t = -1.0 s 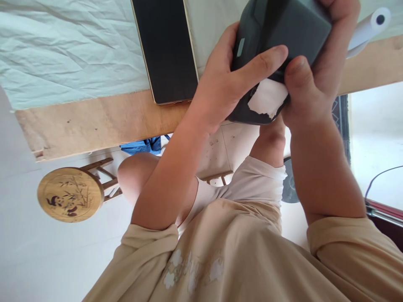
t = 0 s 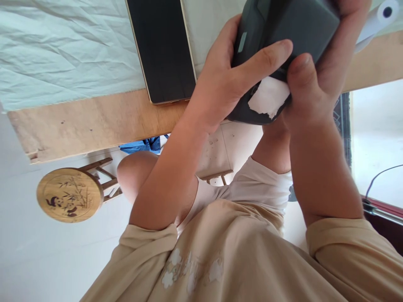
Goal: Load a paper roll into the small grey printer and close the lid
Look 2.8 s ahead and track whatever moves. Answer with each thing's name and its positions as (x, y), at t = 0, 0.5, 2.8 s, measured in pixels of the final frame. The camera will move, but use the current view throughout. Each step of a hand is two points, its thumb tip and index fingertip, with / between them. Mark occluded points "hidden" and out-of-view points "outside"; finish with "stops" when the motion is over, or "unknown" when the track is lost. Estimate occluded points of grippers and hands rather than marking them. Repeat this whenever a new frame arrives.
right hand: (303, 65)/outside (301, 68)/outside (292, 57)/outside

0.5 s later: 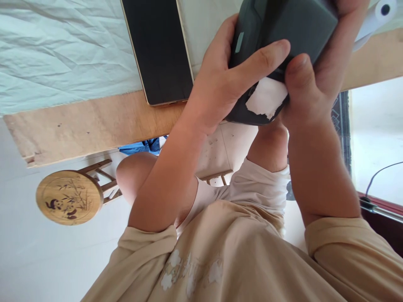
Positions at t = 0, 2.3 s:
right hand: (298, 68)/outside (289, 57)/outside

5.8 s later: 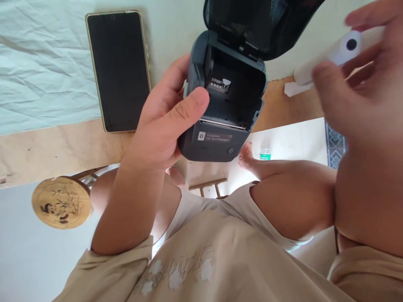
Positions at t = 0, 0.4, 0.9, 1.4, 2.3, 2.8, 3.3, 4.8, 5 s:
small grey printer: (225, 99) (223, 98) (224, 98) (224, 99) (223, 100) (221, 101) (217, 108) (221, 96) (224, 89)
white paper roll: (331, 59) (318, 62) (305, 66) (303, 66) (303, 67) (355, 28) (241, 75) (229, 117) (226, 122)
left hand: (208, 83)/(222, 62) (206, 80)/(220, 64) (202, 81)/(220, 61) (205, 80)/(220, 61) (214, 76)/(222, 59) (211, 77)/(219, 60) (200, 82)/(218, 58) (212, 147)/(203, 34) (209, 149)/(199, 31)
right hand: (307, 80)/(330, 32) (291, 89)/(317, 18) (289, 89)/(313, 28) (290, 90)/(299, 40) (279, 90)/(294, 58) (331, 61)/(353, 17) (244, 102)/(247, 79) (304, 97)/(284, 74) (272, 121)/(267, 88)

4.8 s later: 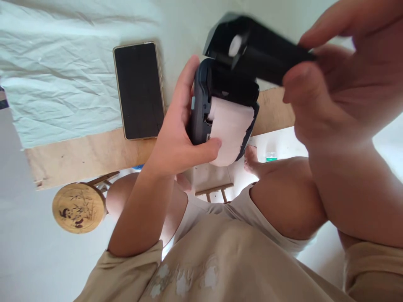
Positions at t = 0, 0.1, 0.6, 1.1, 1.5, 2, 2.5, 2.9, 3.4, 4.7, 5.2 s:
small grey printer: (224, 105) (226, 99) (226, 104) (225, 107) (223, 108) (222, 105) (224, 111) (215, 115) (221, 112) (225, 113) (229, 112)
white paper roll: (230, 122) (228, 126) (228, 142) (223, 151) (223, 151) (216, 150) (223, 127) (230, 119) hidden (275, 82) (275, 82)
left hand: (217, 148)/(207, 59) (215, 151)/(204, 57) (223, 149)/(211, 55) (216, 121)/(213, 77) (187, 85)/(214, 78) (185, 84)/(214, 78) (210, 112)/(218, 74) (220, 86)/(216, 51) (205, 99)/(214, 76) (213, 93)/(222, 76) (210, 97)/(222, 76)
right hand: (296, 102)/(278, 83) (269, 124)/(263, 96) (246, 119)/(245, 77) (234, 131)/(239, 71) (247, 124)/(253, 65) (240, 140)/(246, 67) (275, 80)/(262, 81) (232, 124)/(233, 96) unknown

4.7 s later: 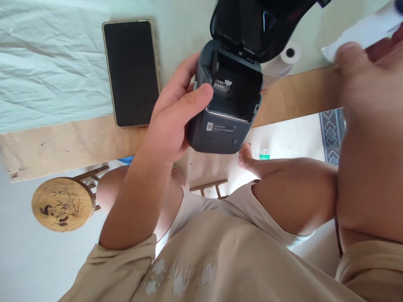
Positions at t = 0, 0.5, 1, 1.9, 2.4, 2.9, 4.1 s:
small grey printer: (227, 96) (231, 96) (215, 105) (225, 88) (225, 91) (225, 91) (232, 104)
white paper roll: hidden hidden (232, 93) (230, 106) (226, 138) (222, 139) (228, 141)
left hand: (216, 71)/(225, 56) (212, 76)/(225, 56) (205, 79)/(208, 54) (218, 123)/(212, 55) (232, 112)/(224, 72) (220, 107)/(220, 70) (227, 110)/(230, 77)

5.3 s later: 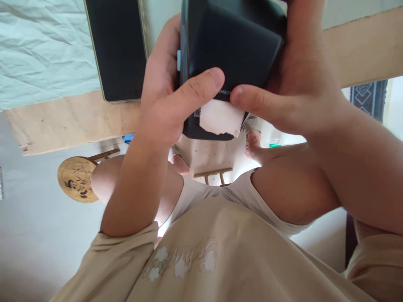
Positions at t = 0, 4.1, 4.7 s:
small grey printer: (227, 63) (204, 43) (223, 35)
white paper roll: (220, 117) (226, 49) hidden
right hand: (239, 90)/outside (241, 46)/(235, 20) unknown

